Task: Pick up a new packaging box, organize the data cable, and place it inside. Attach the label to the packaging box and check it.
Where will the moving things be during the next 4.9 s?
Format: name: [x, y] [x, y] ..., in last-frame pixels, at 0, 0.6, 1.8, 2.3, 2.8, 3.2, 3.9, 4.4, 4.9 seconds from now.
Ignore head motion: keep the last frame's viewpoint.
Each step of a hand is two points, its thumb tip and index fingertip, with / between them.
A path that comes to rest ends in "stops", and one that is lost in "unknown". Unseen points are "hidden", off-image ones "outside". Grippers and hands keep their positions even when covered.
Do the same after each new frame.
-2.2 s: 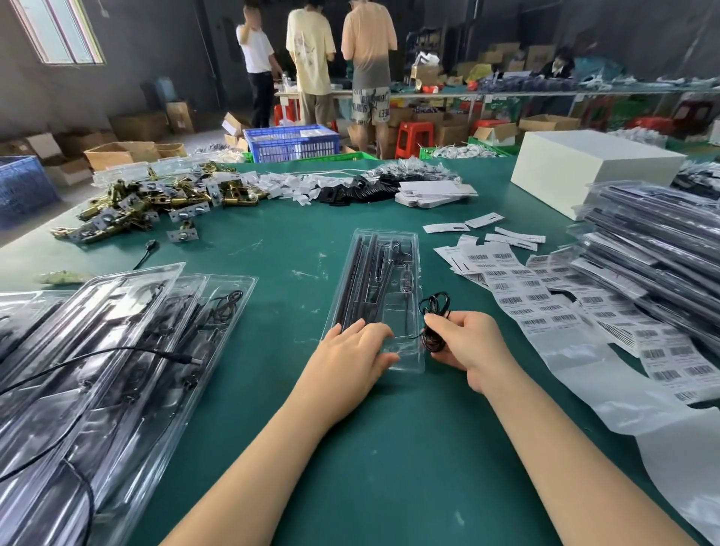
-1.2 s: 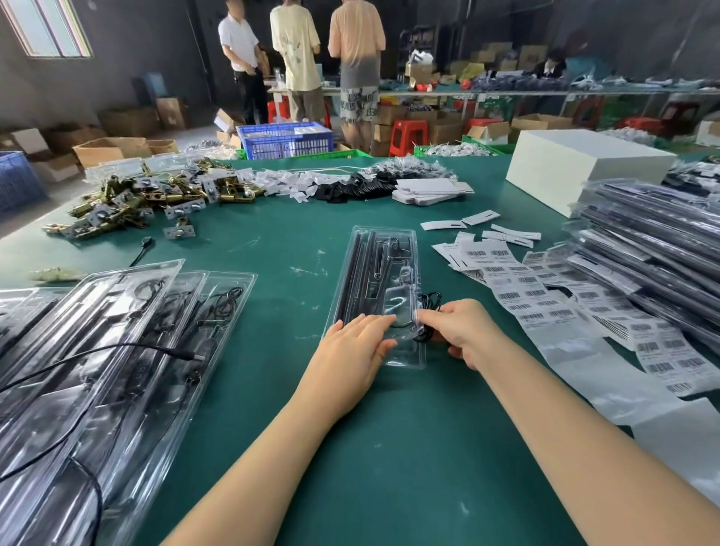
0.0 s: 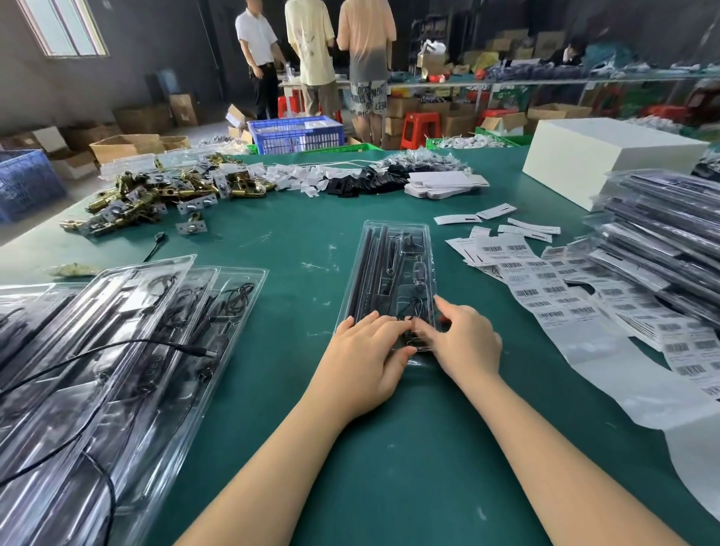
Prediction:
long strip of barcode labels: [566, 315] [566, 315] [566, 315] [566, 315] [566, 315] [566, 315] [582, 310] [578, 302] [587, 311]
left hand: [407, 346]/[409, 322] [407, 345]/[408, 320] [416, 353]/[405, 327] [419, 356]/[401, 326] [418, 366]/[407, 331] [397, 351]/[401, 327] [439, 359]/[400, 333] [437, 373]/[391, 357] [436, 358]/[389, 349]
right hand: [413, 314]/[435, 295] [415, 309]/[431, 292] [404, 333]/[414, 306] [407, 349]/[426, 304] [447, 325]/[436, 324] [470, 285]/[473, 266] [514, 292]/[497, 283] [525, 282]/[511, 272] [507, 267]/[512, 271]

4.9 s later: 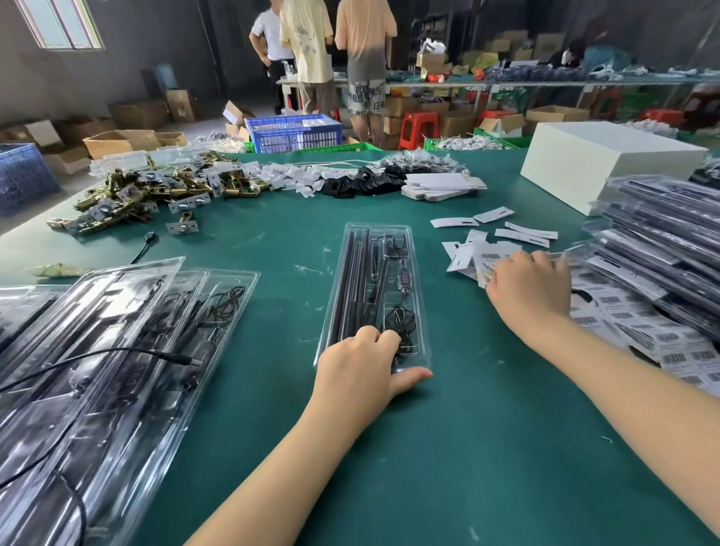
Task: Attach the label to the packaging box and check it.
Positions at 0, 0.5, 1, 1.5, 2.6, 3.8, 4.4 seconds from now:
clear plastic blister package with black parts: [375, 293] [372, 289] [363, 283] stops
coiled black data cable: [401, 324] [395, 320] [390, 312] stops
small white card with black mark: hidden hidden hidden hidden hidden [434, 326] [418, 319]
long strip of barcode labels: [585, 321] [564, 324] [555, 307] [569, 298] [539, 320] [549, 311] [549, 311]
left hand: [430, 369]/[382, 358] [416, 362]/[387, 325] [416, 353]/[383, 323] [417, 354]/[385, 324] [416, 358]/[383, 329] [392, 352]/[376, 359] [389, 350]/[373, 356]
right hand: [504, 274]/[508, 278] [519, 285]/[513, 287] [480, 287]/[485, 288] [483, 294]/[493, 277] [507, 271]/[499, 274] [435, 321]/[437, 316] [413, 316]/[415, 313]

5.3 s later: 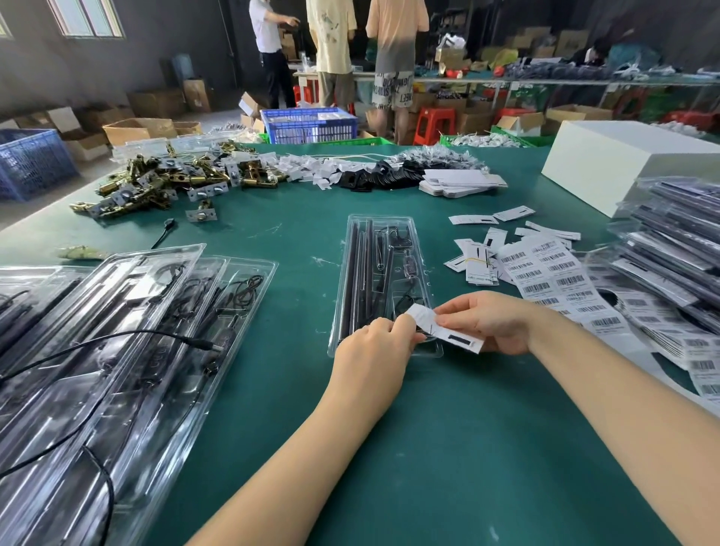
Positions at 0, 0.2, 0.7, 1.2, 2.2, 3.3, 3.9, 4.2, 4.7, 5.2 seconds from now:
small white card with black mark: [444, 329] [447, 324] [430, 307] [413, 307] [409, 305] [416, 307] [416, 309] [415, 308] [419, 306] [425, 306]
left hand: [407, 341]/[391, 348] [408, 341]/[392, 349] [408, 342]/[392, 349] [410, 342]/[392, 349] [408, 342]/[391, 349] [410, 346]/[394, 352] [434, 349]/[411, 320] [425, 354]/[401, 348] [415, 318]/[396, 325] [411, 318]/[394, 327]
right hand: [432, 325]/[425, 322] [438, 322]/[433, 319] [434, 300]/[426, 297] [422, 303]/[416, 304] [423, 308]/[416, 295] [418, 309]/[413, 300] [418, 309]/[411, 298] [421, 290]/[410, 296] [423, 311]/[406, 295] [425, 308]/[412, 295]

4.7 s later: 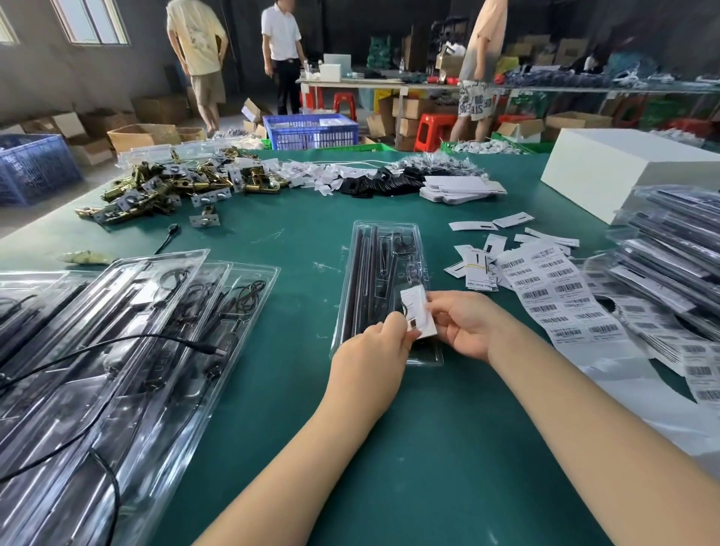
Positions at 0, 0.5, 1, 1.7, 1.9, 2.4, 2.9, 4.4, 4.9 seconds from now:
clear plastic blister package with black parts: [386, 287] [386, 288] [386, 287] [385, 287] [387, 287] [387, 288] [387, 288] [330, 271] [331, 272]
coiled black data cable: [405, 315] [409, 321] [405, 322] hidden hidden hidden hidden [387, 302] [387, 303]
small white card with black mark: [419, 311] [424, 312] [416, 310] [414, 310] [415, 313] [415, 314] [416, 317] [397, 291] [396, 292]
left hand: [415, 323]/[396, 330] [411, 323]/[394, 332] [415, 345]/[393, 352] [428, 356]/[417, 334] [434, 348]/[422, 321] [425, 363]/[413, 345] [401, 384]/[398, 372] [370, 311]/[347, 297] [371, 311]/[344, 297]
right hand: [423, 316]/[407, 301] [425, 313]/[412, 301] [424, 313]/[408, 298] [421, 323]/[427, 299] [433, 307]/[428, 307] [440, 316]/[427, 311] [423, 321]/[434, 319] [420, 335]/[421, 333] [420, 337]/[424, 331]

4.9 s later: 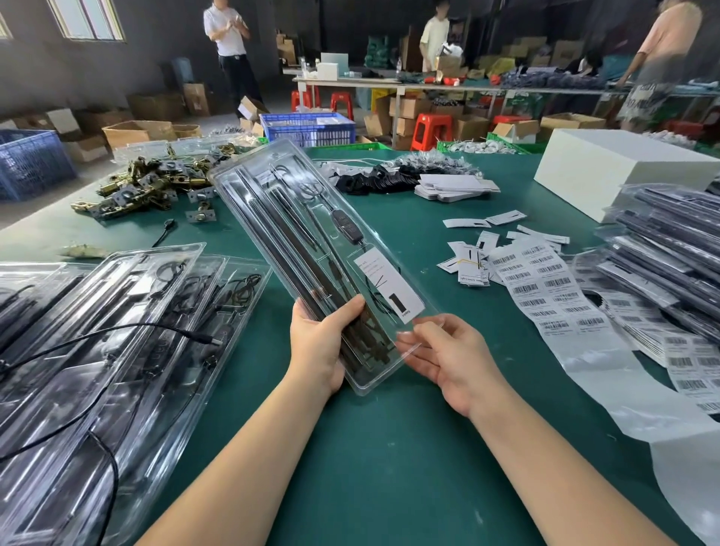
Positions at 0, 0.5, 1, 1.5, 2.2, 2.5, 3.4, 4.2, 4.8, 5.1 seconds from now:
clear plastic blister package with black parts: [326, 265] [339, 273] [393, 293] [405, 307] [400, 300] [469, 159] [396, 337] [396, 336] [408, 336] [408, 336]
coiled black data cable: [380, 295] [383, 300] [416, 346] [416, 372] [418, 339] hidden hidden [496, 340] stops
small white card with black mark: [389, 285] [392, 288] [431, 337] [436, 366] [437, 336] [521, 223] hidden [471, 341] stops
long strip of barcode labels: [565, 313] [565, 313] [565, 313] [565, 313] [565, 313] [565, 313] [565, 313] [577, 332] [625, 352] [634, 360]
left hand: [365, 303]/[338, 290] [363, 304]/[346, 291] [380, 318]/[380, 308] [389, 337]/[389, 317] [364, 295]/[390, 312] [324, 283]/[335, 277] [418, 365]/[423, 327] [416, 342]/[424, 337] [608, 300]/[599, 307] [596, 297]/[595, 305]
right hand: [412, 329]/[417, 322] [424, 307]/[424, 303] [429, 311]/[414, 321] [421, 283]/[424, 286] [425, 277]/[420, 288] [488, 137]/[476, 143] [420, 369]/[407, 339] [572, 340]/[599, 312] [582, 315]/[581, 310] [582, 319]/[585, 314]

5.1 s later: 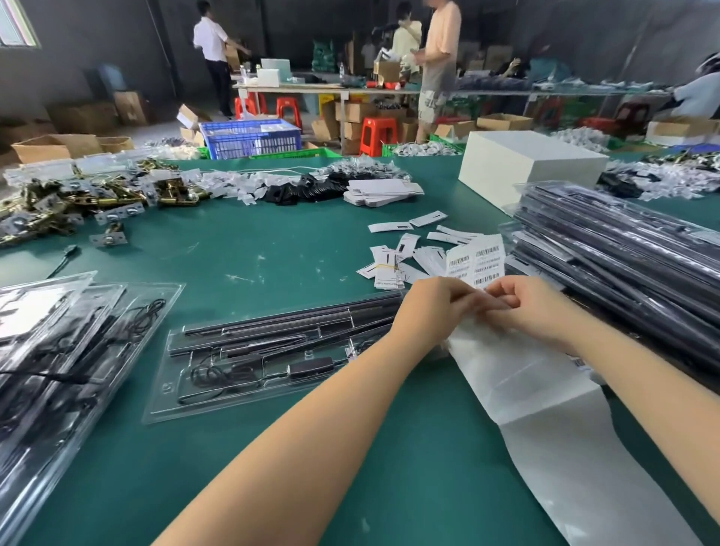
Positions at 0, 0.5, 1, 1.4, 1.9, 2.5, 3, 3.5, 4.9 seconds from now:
clear plastic blister package with black parts: [292, 355] [292, 355] [292, 355] [294, 351] [325, 330] [325, 329] [325, 329] [335, 327] [250, 266]
long strip of barcode labels: [506, 351] [491, 327] [412, 322] stops
small barcode sticker: hidden [351, 266] [315, 292] [285, 314] [264, 332] [268, 345] [269, 345] [273, 344] hidden
left hand: [482, 294]/[485, 301] [342, 253]/[345, 259] [239, 318]/[231, 326] [264, 377]/[236, 321] [267, 357]/[248, 329] [248, 345]/[251, 344] [246, 342]/[245, 326] [225, 332]/[216, 319] [105, 286]/[111, 280]
right hand: [475, 315]/[478, 309] [497, 305]/[523, 281] [239, 304]/[251, 322] [299, 312]/[297, 316] [275, 319]/[280, 333] [274, 336]/[295, 335] [335, 347]/[377, 305] [420, 315]/[432, 317] [357, 306]/[349, 285]

